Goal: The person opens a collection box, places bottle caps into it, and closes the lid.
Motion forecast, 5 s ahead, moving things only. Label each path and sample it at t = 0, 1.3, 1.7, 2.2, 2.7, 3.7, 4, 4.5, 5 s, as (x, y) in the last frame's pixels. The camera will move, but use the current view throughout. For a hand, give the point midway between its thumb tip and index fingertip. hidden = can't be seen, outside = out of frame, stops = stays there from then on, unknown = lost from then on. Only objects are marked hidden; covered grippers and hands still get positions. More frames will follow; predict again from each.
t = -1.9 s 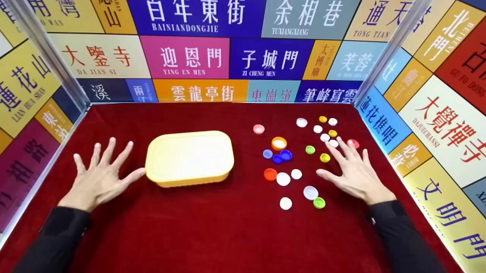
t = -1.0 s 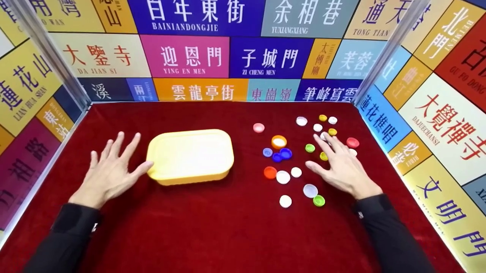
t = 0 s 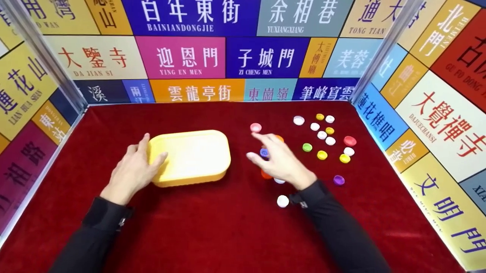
yellow plastic box: (189, 168) (196, 166) (206, 167) (223, 168) (235, 170) stops
yellow plastic lid: (189, 155) (196, 156) (207, 158) (223, 159) (236, 161) (238, 161) (237, 160) (238, 159) (238, 156)
left hand: (161, 139) (163, 143) (173, 145) (190, 147) (201, 150) (232, 176) (230, 179) (229, 179) (227, 170)
right hand: (255, 141) (239, 148) (248, 147) (263, 148) (276, 152) (278, 151) (277, 151) (274, 148) (278, 146)

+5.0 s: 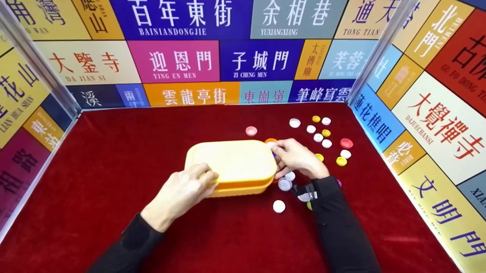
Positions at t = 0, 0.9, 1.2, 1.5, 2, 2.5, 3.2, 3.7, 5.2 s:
yellow plastic lid: (231, 162) (227, 149) (208, 129) (183, 118) (157, 125) (153, 146) stops
left hand: (220, 176) (207, 160) (188, 144) (168, 133) (146, 134) (137, 149) (197, 155) stops
right hand: (273, 150) (273, 156) (272, 156) (272, 156) (273, 156) (273, 157) (272, 156) (273, 156) (278, 138)

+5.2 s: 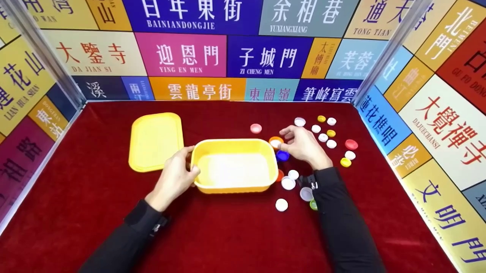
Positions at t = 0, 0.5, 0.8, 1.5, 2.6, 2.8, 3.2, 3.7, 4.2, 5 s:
large orange bottle cap with white inside: (276, 143) (276, 143) (276, 143) (276, 142) (279, 138) (280, 136) (274, 135) (259, 147) (251, 162) (249, 169)
right hand: (283, 137) (279, 137) (276, 138) (276, 138) (280, 135) (281, 131) (274, 132) (260, 145) (252, 161) (249, 155)

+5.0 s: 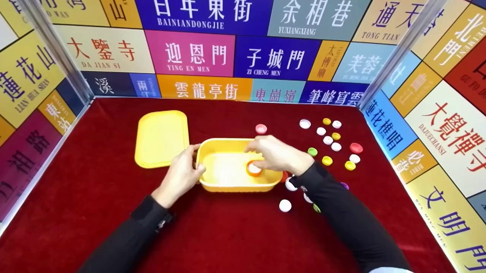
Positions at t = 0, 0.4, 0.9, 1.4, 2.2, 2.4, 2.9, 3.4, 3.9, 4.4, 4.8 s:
pink bottle cap: (261, 129) (261, 129) (261, 129) (261, 129) (267, 131) (267, 128) (252, 130) (234, 150) (233, 164) (233, 168) (232, 169)
right hand: (254, 154) (258, 133) (262, 124) (262, 125) (267, 129) (267, 126) (251, 130) (234, 150) (233, 165) (233, 165) (235, 156)

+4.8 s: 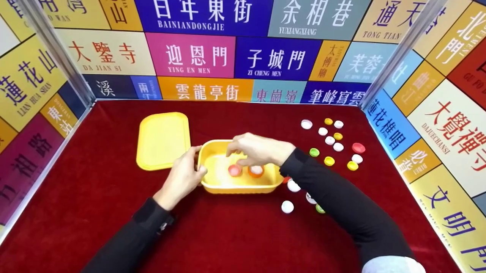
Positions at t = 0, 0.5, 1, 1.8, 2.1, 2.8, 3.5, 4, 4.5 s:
white bottle cap: (306, 124) (306, 124) (306, 124) (306, 124) (301, 129) (297, 129) (287, 129) (277, 135) (266, 147)
right hand: (237, 157) (251, 132) (279, 119) (297, 124) (298, 126) (295, 126) (285, 126) (275, 132) (263, 144)

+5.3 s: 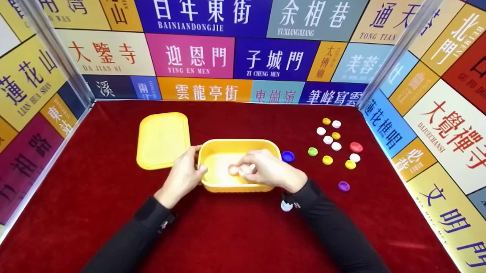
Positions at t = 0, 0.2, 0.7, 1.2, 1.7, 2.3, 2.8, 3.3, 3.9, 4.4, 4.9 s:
dark blue bottle cap: (288, 156) (288, 156) (288, 156) (288, 156) (288, 156) (288, 156) (288, 156) (288, 157) (289, 156) (289, 149) (280, 146)
right hand: (243, 168) (242, 170) (242, 168) (250, 160) (264, 146) (288, 143) (287, 153) (289, 154) (288, 154) (288, 147) (279, 144)

